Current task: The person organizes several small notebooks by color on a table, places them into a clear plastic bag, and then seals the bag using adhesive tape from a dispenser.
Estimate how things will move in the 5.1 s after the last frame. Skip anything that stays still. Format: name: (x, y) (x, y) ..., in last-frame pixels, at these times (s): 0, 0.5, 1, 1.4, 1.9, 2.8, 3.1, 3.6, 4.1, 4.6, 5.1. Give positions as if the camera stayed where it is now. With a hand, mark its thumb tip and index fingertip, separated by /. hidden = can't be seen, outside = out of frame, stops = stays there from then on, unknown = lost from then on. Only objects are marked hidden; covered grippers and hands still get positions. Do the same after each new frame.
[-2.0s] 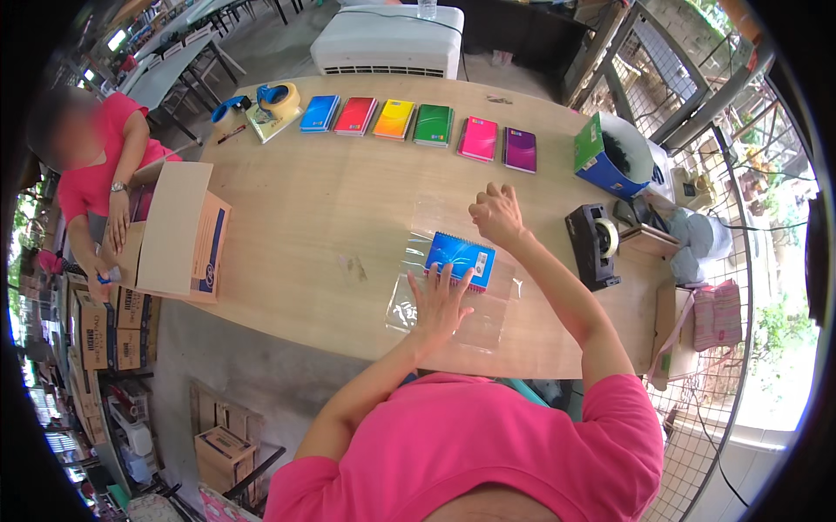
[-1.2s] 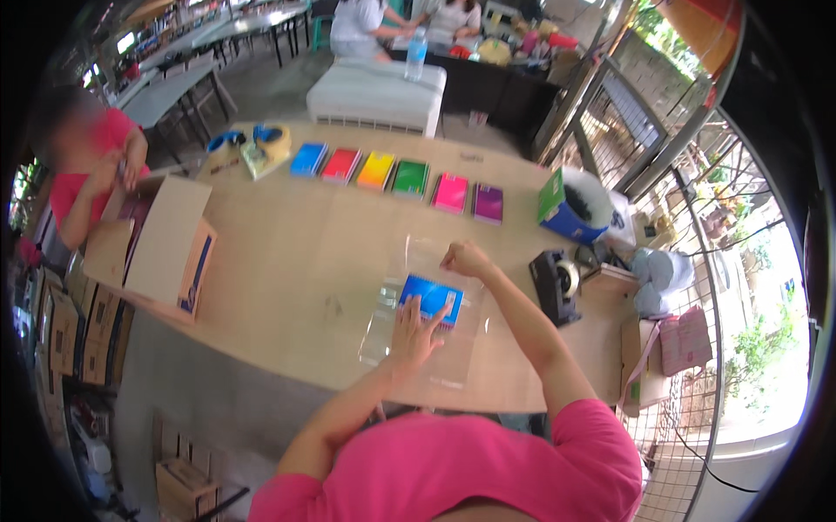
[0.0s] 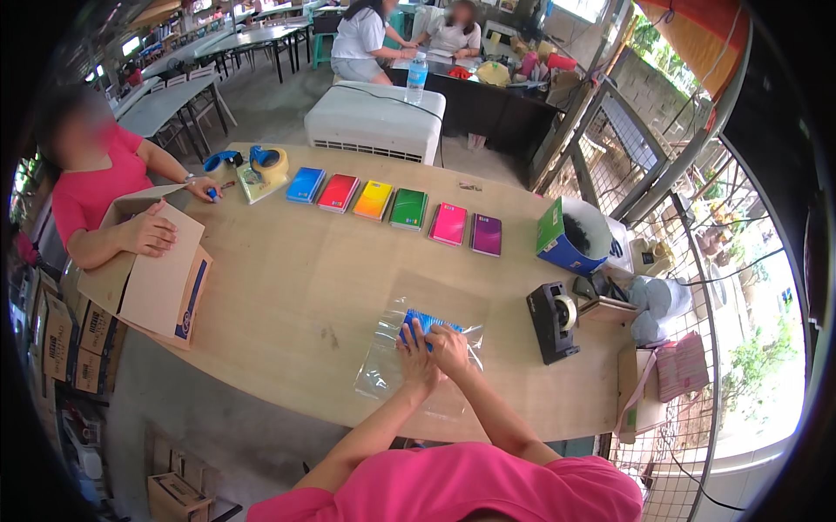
first stack of small spiral notebooks: (431, 331) (438, 336) (428, 335) (430, 335) (426, 337) (442, 337) (428, 338) (425, 337) (426, 343) (445, 362) (442, 362)
clear plastic wrapping sheet: (432, 331) (441, 339) (428, 337) (430, 337) (427, 339) (444, 340) (428, 338) (425, 337) (426, 343) (444, 365) (443, 366)
left hand: (443, 370)/(428, 328) (419, 308)/(425, 288) (414, 349)/(423, 333) (412, 353)/(420, 335) (407, 363)/(431, 338) (416, 366)/(449, 338) (409, 366)/(437, 341) (387, 366)/(412, 337) (436, 370)/(410, 335) (423, 383)/(409, 349) (401, 372)/(449, 368)
right hand: (428, 345)/(429, 344) (441, 359)/(439, 339) (433, 356)/(428, 338) (431, 359)/(431, 347) (542, 330)/(561, 320) (555, 370)/(552, 371) (425, 338)/(432, 333) (429, 345)/(443, 330) (426, 359)/(448, 312) (464, 386)/(477, 344) (458, 359)/(461, 355)

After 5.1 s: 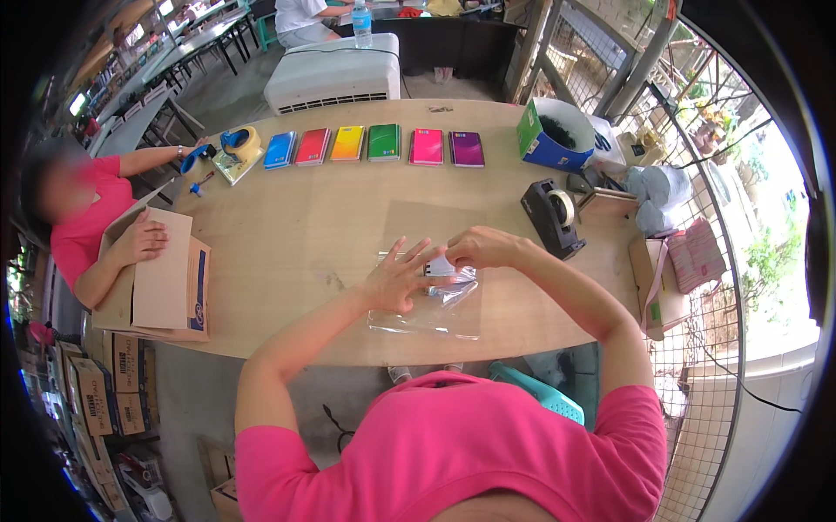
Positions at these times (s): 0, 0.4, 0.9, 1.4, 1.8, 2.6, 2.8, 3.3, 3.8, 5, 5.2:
left hand: (409, 296)/(453, 280) (428, 276)/(434, 242) (448, 286)/(440, 276) (449, 275)/(442, 257) (447, 270)/(442, 264) (441, 280)/(442, 273) (436, 279)/(437, 271) (438, 280)/(442, 277) (446, 277)/(443, 254) (450, 280)/(451, 270) (443, 279)/(433, 234)
right hand: (460, 268)/(462, 264) (443, 274)/(443, 220) (445, 270)/(441, 224) (459, 261)/(454, 250) (462, 285)/(456, 278) (567, 226)/(570, 233) (579, 235)/(581, 242) (497, 265)/(492, 275) (460, 272)/(470, 228) (467, 274)/(476, 293) (458, 273)/(461, 290)

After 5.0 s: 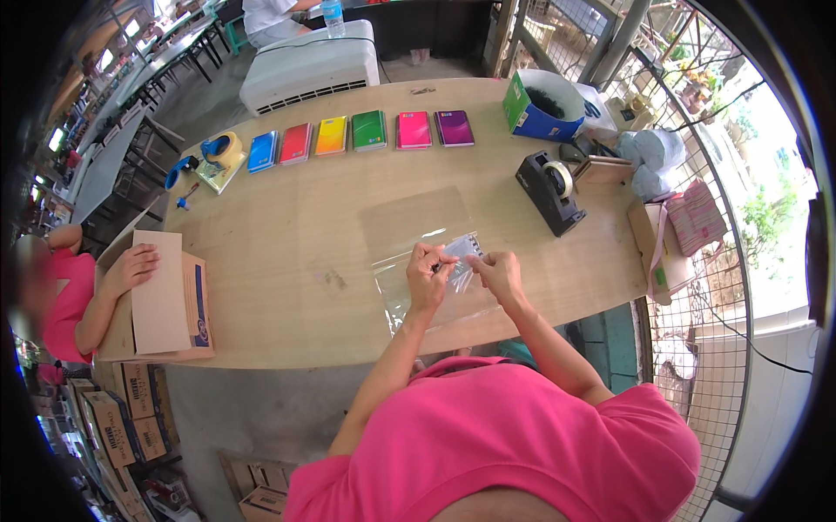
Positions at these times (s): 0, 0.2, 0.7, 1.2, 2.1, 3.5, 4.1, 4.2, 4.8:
first stack of small spiral notebooks: (457, 258) (448, 257) (451, 257) (432, 262) (436, 262) (439, 259) (445, 257) (442, 258) (439, 261)
clear plastic wrapping sheet: (457, 262) (448, 259) (454, 253) (432, 262) (439, 260) (438, 257) (445, 257) (442, 258) (439, 261)
left hand: (452, 264)/(452, 254) (444, 264)/(430, 219) (442, 283)/(408, 229) (404, 274)/(425, 243) (434, 291)/(429, 262) (434, 296)/(448, 265) (446, 264)/(435, 259) (445, 261)/(431, 247) (438, 263)/(437, 251)
right hand: (469, 256)/(480, 274) (459, 255)/(463, 273) (457, 280)/(456, 240) (466, 244)/(461, 233) (476, 254)/(463, 248) (434, 260)/(426, 222) (461, 225)/(464, 194) (439, 246)/(437, 220) (461, 282)/(453, 260)

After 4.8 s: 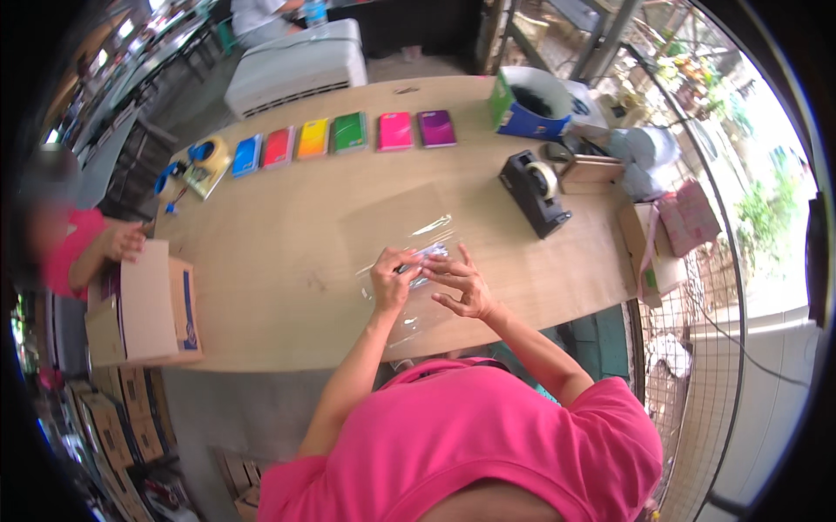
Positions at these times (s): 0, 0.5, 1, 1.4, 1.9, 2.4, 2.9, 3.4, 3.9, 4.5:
first stack of small spiral notebooks: (418, 266) (421, 265) (425, 265) (429, 265) (428, 263) (237, 297) (225, 286) stops
clear plastic wrapping sheet: (418, 266) (421, 265) (425, 265) (429, 265) (428, 263) (237, 297) (225, 286) stops
left hand: (417, 268)/(417, 257) (412, 267)/(412, 260) (421, 266)/(419, 268) (426, 270)/(417, 253) (435, 274)/(424, 224) (267, 316)/(254, 297) (234, 182)/(225, 175) (254, 161)/(246, 160) (227, 151)/(241, 152) (224, 167)/(242, 163)
right hand: (440, 288)/(432, 266) (557, 203)/(560, 210) (507, 255)/(505, 263) (437, 271)/(447, 288) (432, 289)/(443, 290) (450, 311)/(446, 275) (388, 244)/(388, 221) (261, 149)/(270, 146) (250, 144)/(268, 142) (281, 126)/(290, 127)

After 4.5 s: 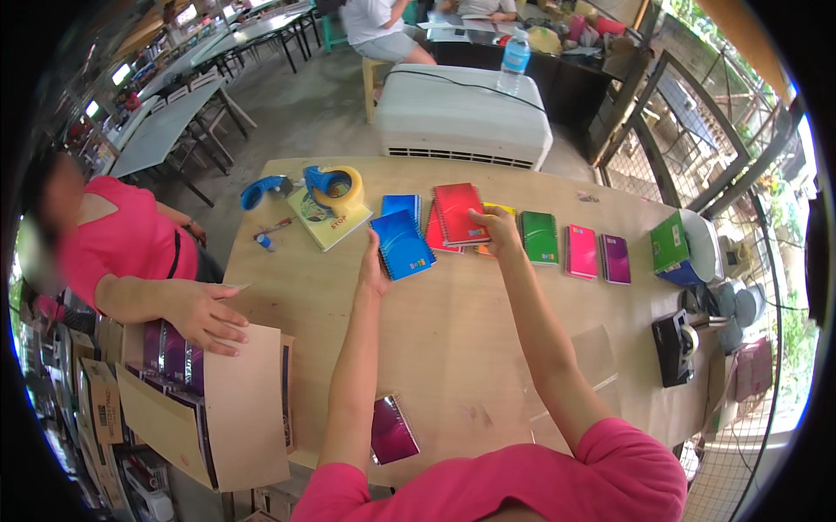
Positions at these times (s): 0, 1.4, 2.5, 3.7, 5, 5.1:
blue spiral notebook: (402, 244) hidden hidden hidden (634, 445) (619, 426)
red spiral notebook: (461, 214) (486, 307) (507, 317) (519, 343) hidden hidden
green spiral notebook: (539, 238) (468, 271) (509, 299) hidden hidden hidden
yellow spiral notebook: (500, 217) (500, 217) (488, 278) (534, 319) hidden hidden
pink spiral notebook: (581, 252) (581, 252) (581, 252) (512, 301) (628, 404) hidden
purple spiral notebook: (615, 258) (615, 258) (615, 258) (614, 250) (646, 409) (626, 401)
left hand: (375, 229)/(394, 226) (461, 266)/(472, 262) (490, 281)/(493, 273) (511, 298)/(516, 296) (617, 452)/(601, 398) (623, 443)/(610, 388)
right hand: (469, 205)/(471, 204) (515, 258)/(528, 255) (575, 254)/(586, 253) (605, 265)/(610, 262) (634, 449)/(637, 407) (610, 433)/(623, 393)

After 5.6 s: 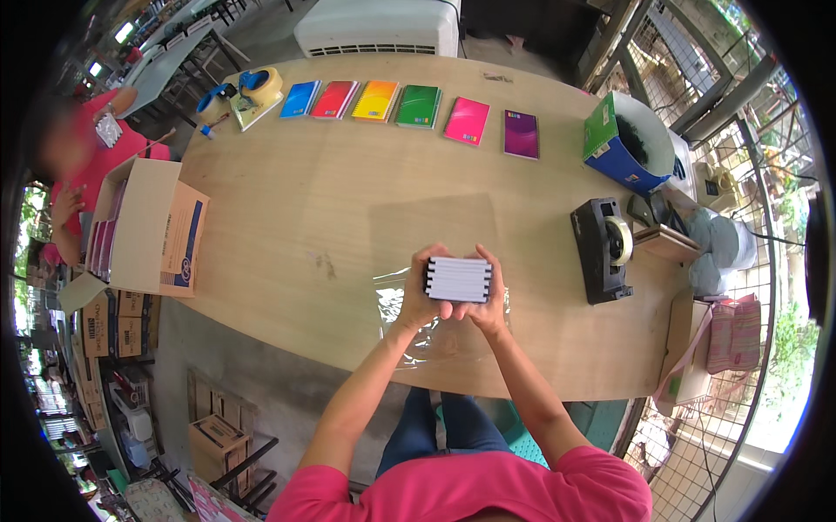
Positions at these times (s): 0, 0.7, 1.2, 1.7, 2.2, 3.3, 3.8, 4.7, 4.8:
clear plastic wrapping sheet: (441, 321) (433, 324) (427, 325) (445, 302) (450, 324) (437, 309) (436, 332) (445, 272) (439, 272)
blue spiral notebook: (457, 296) (463, 276) (447, 270) (443, 269) (443, 269) (443, 269) (443, 269) (443, 269) (436, 269)
left hand: (451, 317)/(437, 247) (400, 311)/(384, 230) (398, 302)/(385, 230) (407, 302)/(409, 283) (404, 326)/(403, 309) (415, 328)/(403, 311) (427, 332)/(417, 315) (428, 369)/(434, 328) (446, 335)/(449, 292)
right hand: (454, 319)/(478, 247) (442, 278)/(453, 242) (427, 267)/(440, 226) (484, 272)/(480, 292) (491, 302)/(502, 297) (435, 368)/(441, 358) (445, 373)/(446, 353) (475, 257)/(486, 254) (468, 250)/(483, 245)

